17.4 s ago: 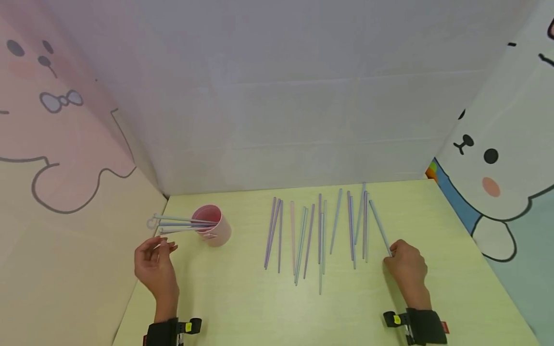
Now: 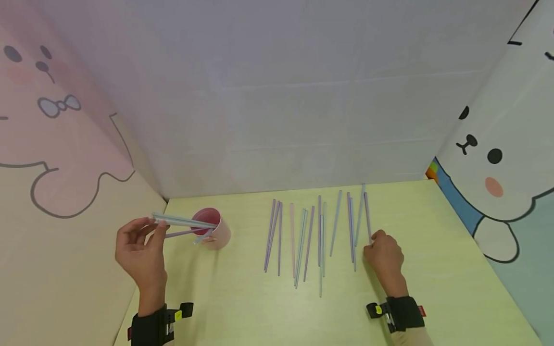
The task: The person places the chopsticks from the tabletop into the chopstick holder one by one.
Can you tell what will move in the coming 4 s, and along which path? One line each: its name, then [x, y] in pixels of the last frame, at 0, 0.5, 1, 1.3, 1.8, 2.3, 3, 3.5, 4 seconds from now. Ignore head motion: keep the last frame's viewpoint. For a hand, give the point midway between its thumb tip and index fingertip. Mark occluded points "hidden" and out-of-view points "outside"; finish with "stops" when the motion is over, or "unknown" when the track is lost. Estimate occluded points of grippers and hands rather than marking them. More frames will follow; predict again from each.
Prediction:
purple chopstick: [369, 222] [370, 220] [372, 221] [370, 219] [360, 216] [340, 215] [313, 217] [295, 220] [281, 226]
left hand: [154, 221] [155, 224] [166, 225] [188, 224] [228, 227] [247, 230] [254, 233] stops
right hand: [372, 244] [376, 247] [378, 247] [377, 246] [367, 243] [349, 243] [326, 246] [313, 250] [303, 256]

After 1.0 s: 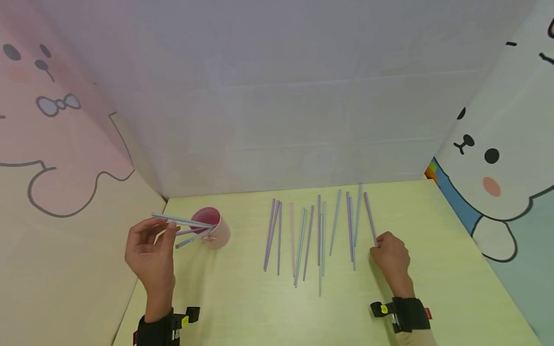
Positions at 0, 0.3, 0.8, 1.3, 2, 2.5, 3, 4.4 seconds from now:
purple chopstick: [371, 220] [369, 218] [359, 216] [340, 215] [313, 216] [294, 219] [281, 226] [267, 239]
left hand: [166, 224] [188, 223] [228, 226] [247, 229] [253, 233] stops
right hand: [377, 246] [376, 245] [366, 242] [349, 242] [326, 245] [312, 249] [302, 255] [292, 258]

